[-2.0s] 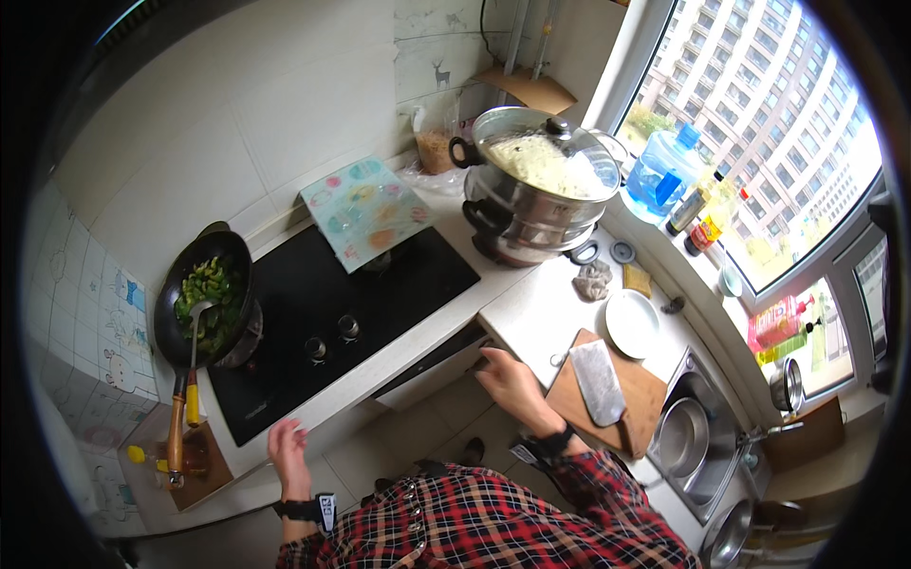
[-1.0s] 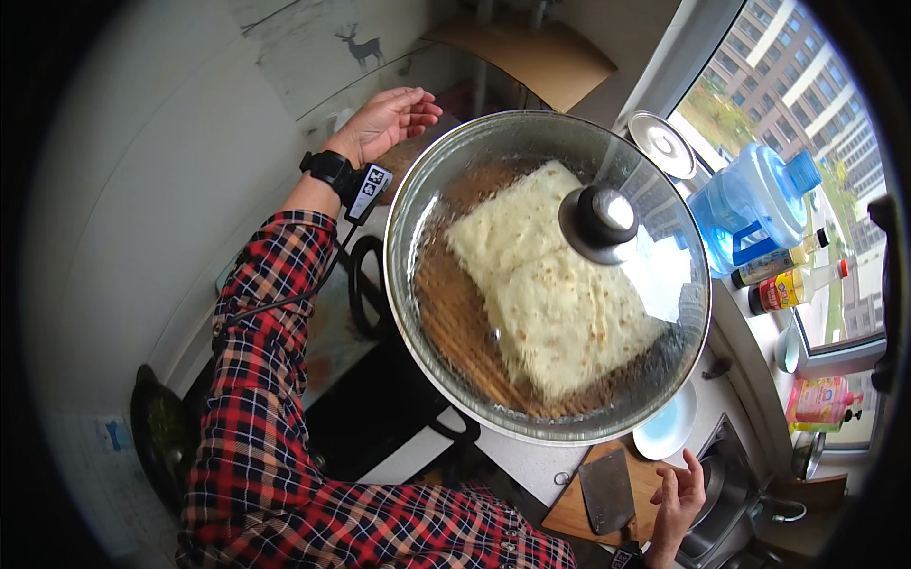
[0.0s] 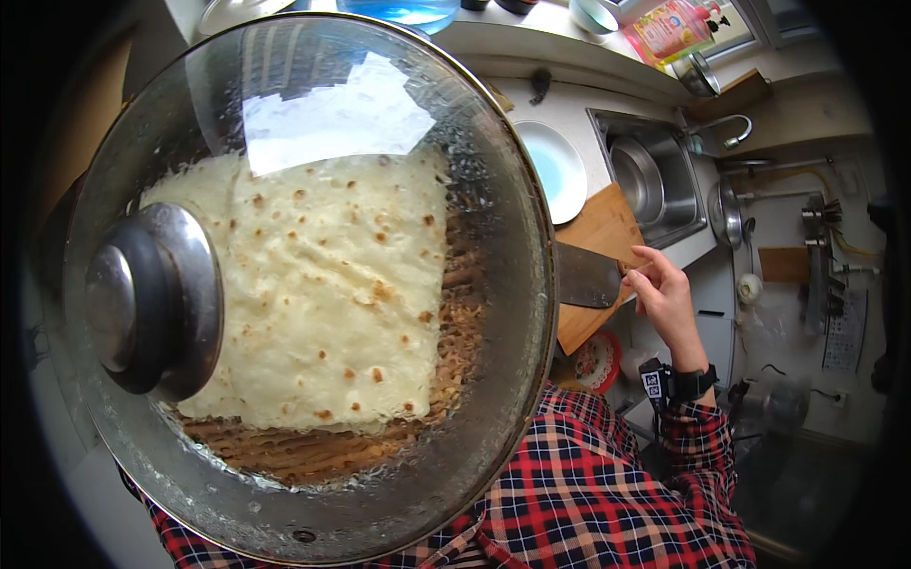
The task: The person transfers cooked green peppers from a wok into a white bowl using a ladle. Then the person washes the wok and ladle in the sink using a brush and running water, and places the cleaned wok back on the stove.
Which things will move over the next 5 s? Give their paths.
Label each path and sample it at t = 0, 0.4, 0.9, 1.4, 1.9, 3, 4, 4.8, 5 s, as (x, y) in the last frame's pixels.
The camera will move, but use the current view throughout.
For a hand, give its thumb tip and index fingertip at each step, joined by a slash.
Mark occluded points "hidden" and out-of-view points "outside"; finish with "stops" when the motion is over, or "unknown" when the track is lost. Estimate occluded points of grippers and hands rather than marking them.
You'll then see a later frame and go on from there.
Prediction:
cleaver with wooden handle: (588, 276) (588, 276) (588, 276) (559, 293) (583, 306) (725, 161) (683, 120) stops
wooden cutting board with metal ring: (595, 263) (595, 263) (595, 263) (595, 263) (595, 263) (588, 280) (728, 211) (717, 188) (730, 187)
left hand: (94, 198)/(105, 188) (101, 231)/(110, 220) (116, 323)/(119, 311) (165, 485)/(157, 470) (350, 476)/(352, 464) (505, 374)/(480, 355) (701, 263)/(678, 247) (725, 218)/(716, 205) (737, 215)/(729, 203)
right hand: (632, 274)/(633, 251) (629, 275)/(630, 255) (637, 290)/(642, 268) (607, 282)/(608, 273) (625, 313)/(620, 297) (720, 182)/(718, 169) (671, 119)/(670, 117) (724, 178)/(722, 172) (741, 170)/(737, 164)

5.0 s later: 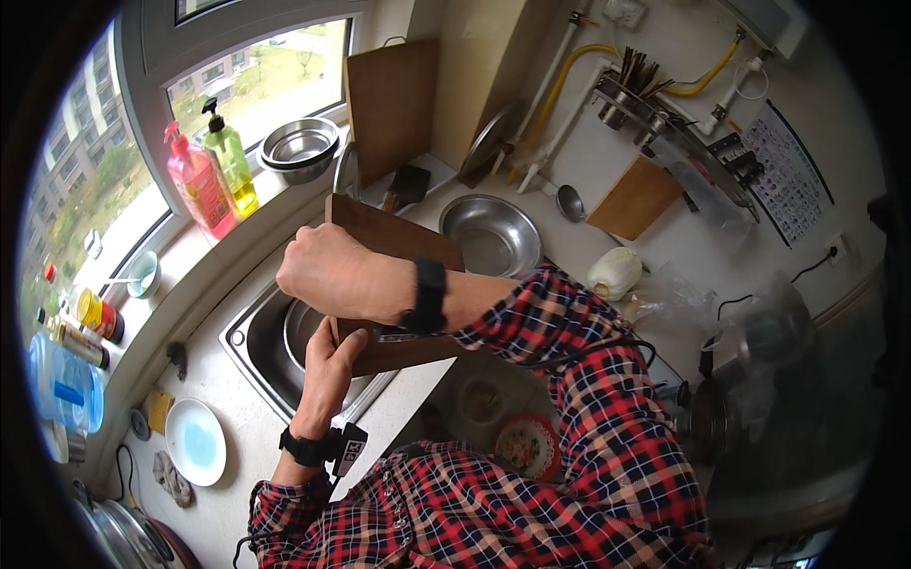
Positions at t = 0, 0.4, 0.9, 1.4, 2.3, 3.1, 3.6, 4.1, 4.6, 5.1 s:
wooden cutting board with metal ring: (399, 263) (464, 217) (535, 127) (566, 183) (548, 169) (544, 153) (558, 149) (555, 166) stops
left hand: (362, 332)/(360, 316) (444, 229)/(442, 222) (568, 162)/(557, 162) (564, 161)/(553, 161) (569, 120)/(560, 116) (548, 112)/(549, 108) (528, 137)/(531, 118) (498, 200)/(496, 193) (469, 274)/(467, 269) (345, 463)/(344, 454)
right hand: (310, 282)/(307, 277) (427, 189)/(431, 184) (556, 124)/(552, 115) (569, 138)/(564, 132) (585, 114)/(582, 118) (580, 139)/(584, 131) (565, 201)/(573, 193) (557, 181)/(566, 178) (561, 192)/(564, 199) (472, 269)/(468, 260)

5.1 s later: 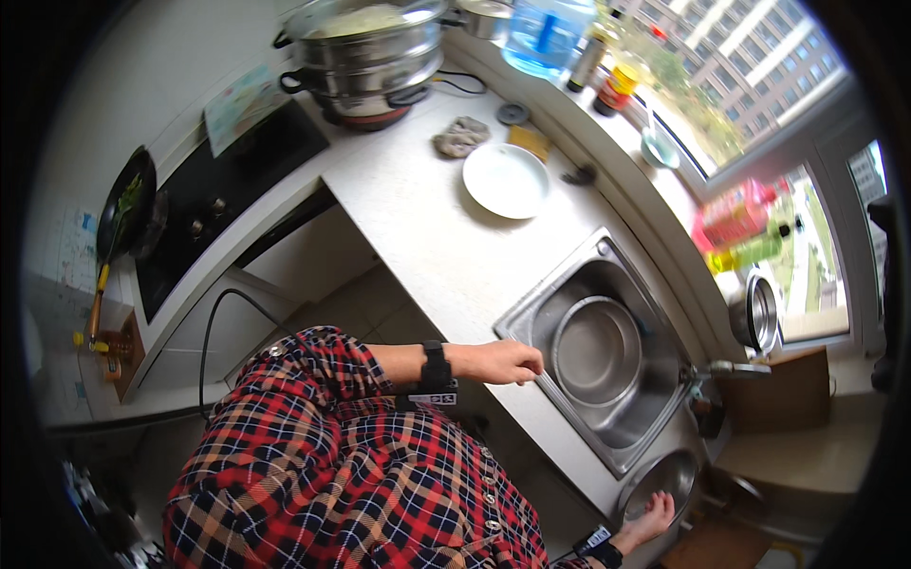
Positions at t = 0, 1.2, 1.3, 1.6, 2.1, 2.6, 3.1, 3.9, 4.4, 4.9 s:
white bowl with pale blue center: (507, 181) (545, 172) (548, 164) (528, 164) (317, 250) (469, 222) (506, 207) (213, 280) (188, 284) (183, 261)
metal ladle with yellow handle: (110, 249) (110, 249) (110, 249) (110, 249) (110, 249) (110, 249) (110, 249) (110, 249) (112, 212) (132, 176)
left hand: (530, 378)/(535, 376) (393, 292)/(400, 289) (394, 286)/(401, 282) (381, 280)/(388, 278) (282, 291)/(290, 279) (261, 287)/(271, 283) (276, 269)/(286, 262) (200, 320)/(204, 306) (176, 323)/(179, 309) (168, 302)/(172, 289)
right hand: (660, 499)/(667, 494) (561, 209)/(559, 214) (564, 196)/(564, 196) (562, 206)/(556, 206) (364, 268)/(361, 267) (498, 290)/(491, 284) (533, 277)/(527, 274) (225, 247)/(235, 251) (156, 216)/(170, 189) (195, 133)/(185, 134)

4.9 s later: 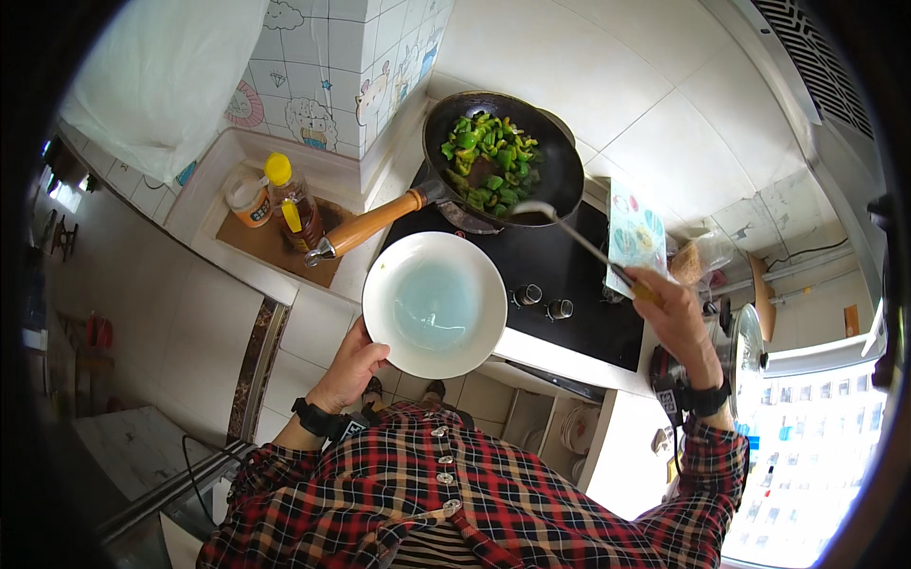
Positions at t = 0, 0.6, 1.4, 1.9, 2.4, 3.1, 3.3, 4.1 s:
white bowl with pale blue center: (434, 304) (442, 304) (431, 299) (447, 263) (498, 182) (485, 196) (458, 238) (444, 289)
metal ladle with yellow handle: (587, 248) (544, 138) (542, 210) (540, 202) (621, 188) (597, 170) (575, 164) (561, 159)
left hand: (385, 346)/(389, 310) (398, 353)/(395, 314) (389, 348)/(385, 308) (400, 306)/(403, 267) (475, 218)/(479, 195) (448, 239)/(450, 206) (418, 293)/(416, 254) (400, 341)/(395, 301)
right hand: (641, 302)/(631, 271) (568, 183)/(567, 160) (580, 228)/(568, 230) (585, 210)/(574, 221) (689, 221)/(666, 221) (657, 268)/(656, 239) (612, 210)/(612, 191) (599, 199)/(594, 182)

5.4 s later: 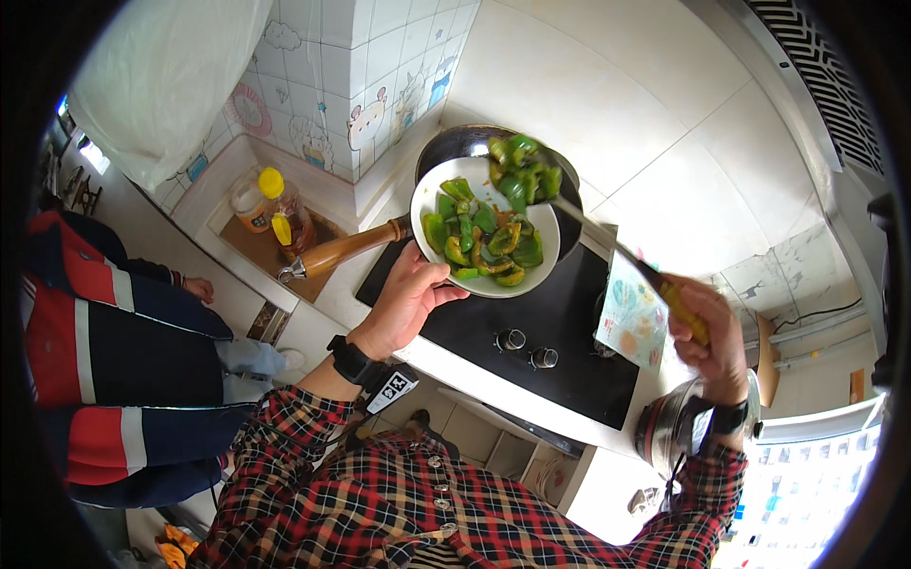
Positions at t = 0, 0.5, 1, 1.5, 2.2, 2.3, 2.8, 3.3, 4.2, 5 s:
white bowl with pale blue center: (485, 228) (478, 238) (410, 322) (407, 323) (394, 315) (391, 313) (423, 284) (488, 222) (485, 224) (421, 338)
metal ladle with yellow handle: (605, 239) (583, 235) (552, 275) (507, 192) (531, 249) (528, 253) (563, 227) (596, 240) (619, 208) (564, 227)
left hand: (443, 265)/(450, 240) (432, 278)/(437, 242) (353, 370)/(353, 327) (348, 370)/(349, 327) (343, 364)/(344, 321) (344, 363)/(344, 320) (374, 330)/(380, 287) (449, 258)/(456, 229) (438, 263)/(444, 231) (369, 378)/(372, 337)
right hand: (689, 287)/(664, 277) (649, 347)/(651, 309) (615, 332)/(607, 305) (553, 235)/(536, 214) (585, 277)/(573, 273) (586, 271)/(572, 275) (626, 245)/(612, 253) (684, 294)/(662, 284) (676, 336)/(683, 303) (615, 276)/(609, 258)

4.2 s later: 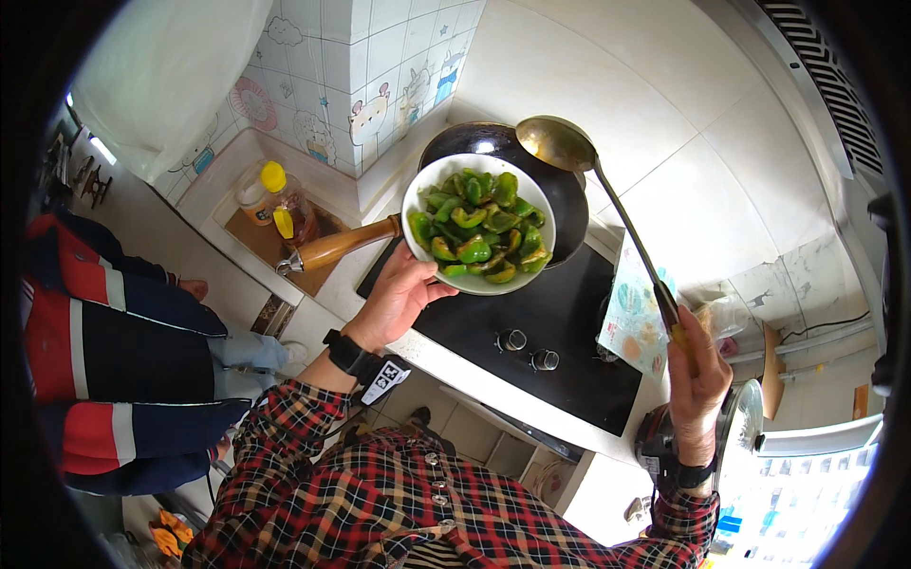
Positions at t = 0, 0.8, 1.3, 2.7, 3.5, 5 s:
white bowl with pale blue center: (478, 223) (411, 336) (434, 332) (445, 322) stops
metal ladle with yellow handle: (619, 209) (564, 229) (529, 213) (538, 228) (563, 213) (514, 270)
black wok with wooden handle: (505, 182) (505, 182) (505, 182) (505, 182) (490, 198) (481, 199)
left hand: (432, 262)/(440, 231) (361, 375)/(367, 334) (404, 363)/(406, 331) (297, 234)/(336, 247) (353, 242)/(364, 252) (380, 317)/(385, 317)
right hand: (675, 346)/(684, 311) (616, 281)/(610, 262) (575, 254)/(574, 234) (595, 271)/(585, 244) (583, 271)/(589, 250) (551, 342)/(541, 305)

